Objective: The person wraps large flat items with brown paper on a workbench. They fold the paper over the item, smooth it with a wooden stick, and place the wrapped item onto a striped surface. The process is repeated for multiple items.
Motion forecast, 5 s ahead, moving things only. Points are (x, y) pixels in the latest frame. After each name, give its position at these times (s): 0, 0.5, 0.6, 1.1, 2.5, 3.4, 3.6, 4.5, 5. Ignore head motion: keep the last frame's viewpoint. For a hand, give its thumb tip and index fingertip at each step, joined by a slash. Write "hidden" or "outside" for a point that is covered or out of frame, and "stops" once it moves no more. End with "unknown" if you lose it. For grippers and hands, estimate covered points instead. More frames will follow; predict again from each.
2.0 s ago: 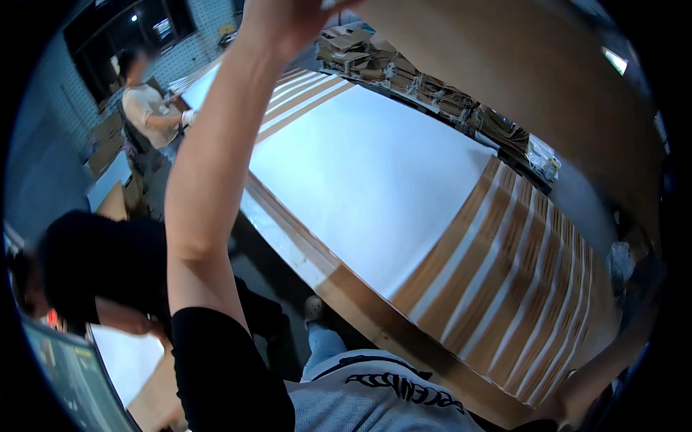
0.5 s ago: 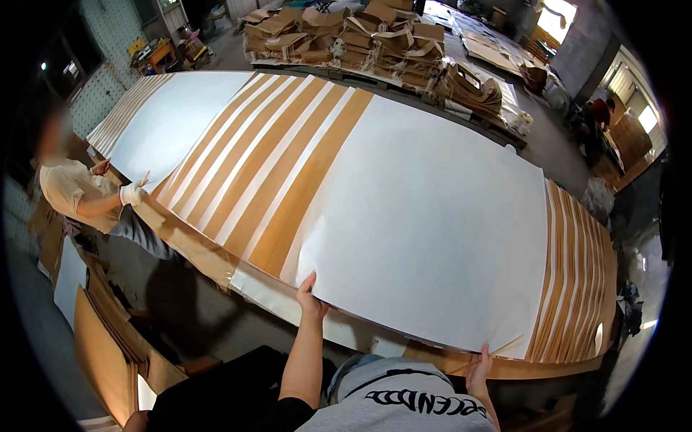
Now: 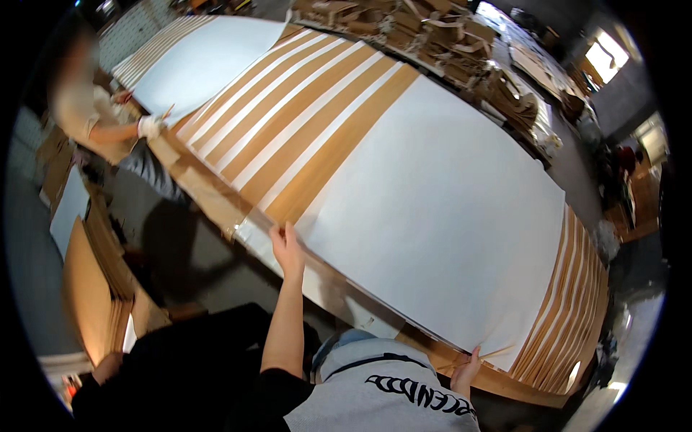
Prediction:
large white paper sheet: (438, 211) (436, 217) (436, 218) (435, 218) (439, 239) (444, 228) (446, 235) stops
thin wooden stick: (482, 356) (488, 356) (488, 356) (486, 358) (474, 358) (486, 379) (485, 376) (483, 366) hidden
left hand: (290, 226)/(288, 224) (281, 217)/(281, 223) (281, 216)/(281, 222) (280, 217)/(280, 224) (352, 283)/(356, 279) (354, 284)/(357, 280) (348, 282)/(351, 278) (348, 276)/(351, 272) (344, 279)/(344, 274)
right hand: (482, 348)/(477, 341) (483, 348)/(477, 342) (483, 347)/(476, 343) (480, 349)/(474, 344) (470, 351)/(460, 354) (488, 369)/(479, 368) (482, 364)/(475, 364) (487, 358)/(474, 359) (480, 367)/(475, 367)

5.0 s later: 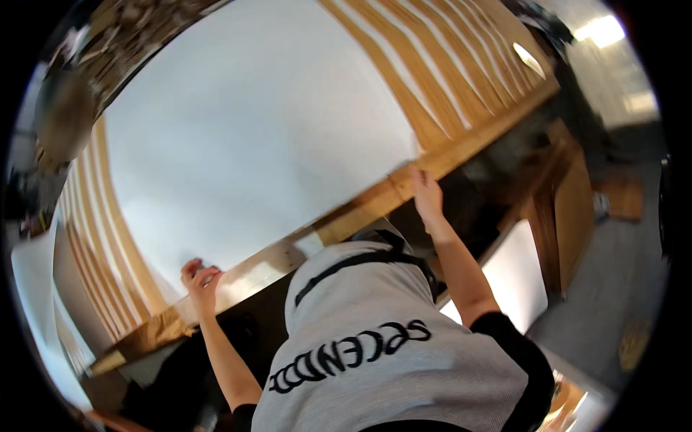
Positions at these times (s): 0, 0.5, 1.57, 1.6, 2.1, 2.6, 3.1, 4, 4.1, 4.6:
large white paper sheet: (254, 130) (236, 124) (236, 124) (236, 124) (236, 124) (236, 124) (236, 124) hidden hidden hidden
thin wooden stick: hidden hidden (305, 188) (302, 187) (308, 188) (298, 194) (374, 210) (517, 202) (527, 192) (564, 168)
left hand: (221, 276)/(216, 275) (179, 270)/(163, 271) (129, 210)/(127, 213) (128, 208)/(128, 211) (130, 205)/(130, 210) (245, 241)/(229, 216) (278, 243)/(264, 215) (514, 188)/(515, 191) (524, 175)/(524, 178) (564, 153)/(563, 157)
right hand: (416, 173)/(416, 176) (431, 171)/(429, 177) (320, 192)/(322, 189) (317, 193)/(319, 190) (321, 199)/(322, 194) (315, 202)/(314, 192) (385, 224)/(386, 218) (520, 216)/(517, 215) (530, 210)/(527, 209) (567, 182)/(562, 182)

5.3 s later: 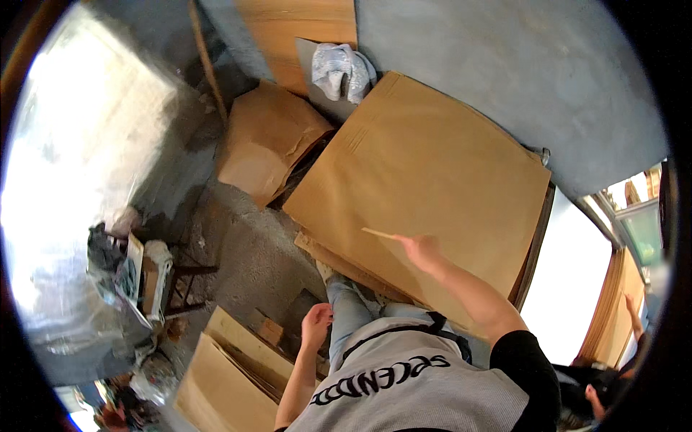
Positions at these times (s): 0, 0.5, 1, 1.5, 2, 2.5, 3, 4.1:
thin wooden stick: (385, 234) (392, 178) (430, 198) (391, 192) (398, 208) (360, 187) (374, 195) (475, 306)
bunch of brown paper sheets: (427, 194) (427, 194) (427, 194) (427, 194) (427, 194) (439, 199) (435, 208) (436, 208)
left hand: (329, 311)/(331, 307) (311, 226)/(316, 217) (303, 236)/(316, 229) (301, 239)/(311, 239) (311, 213)/(315, 212) (328, 198)/(328, 197) (323, 208)/(326, 213) (349, 239)/(348, 244)
right hand: (406, 245)/(397, 238) (406, 197)/(403, 188) (426, 217)/(425, 207) (408, 216)/(408, 207) (394, 229)/(394, 217) (369, 213)/(369, 202) (381, 220)/(382, 213) (454, 304)/(443, 314)

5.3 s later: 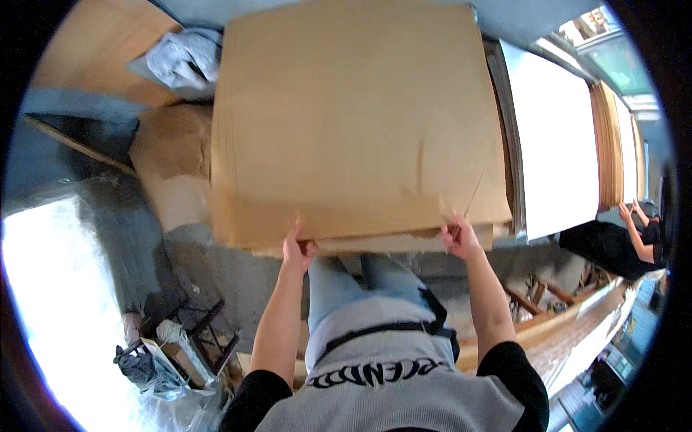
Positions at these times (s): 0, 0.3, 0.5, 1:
thin wooden stick: (451, 208) (435, 217) (443, 208) (460, 202)
left hand: (298, 222)/(304, 226) (303, 242)/(303, 238) (294, 226)/(295, 227) (317, 224)/(322, 230)
right hand: (452, 212)/(449, 225) (438, 234)/(443, 232) (438, 222)/(440, 235) (451, 220)/(447, 226)

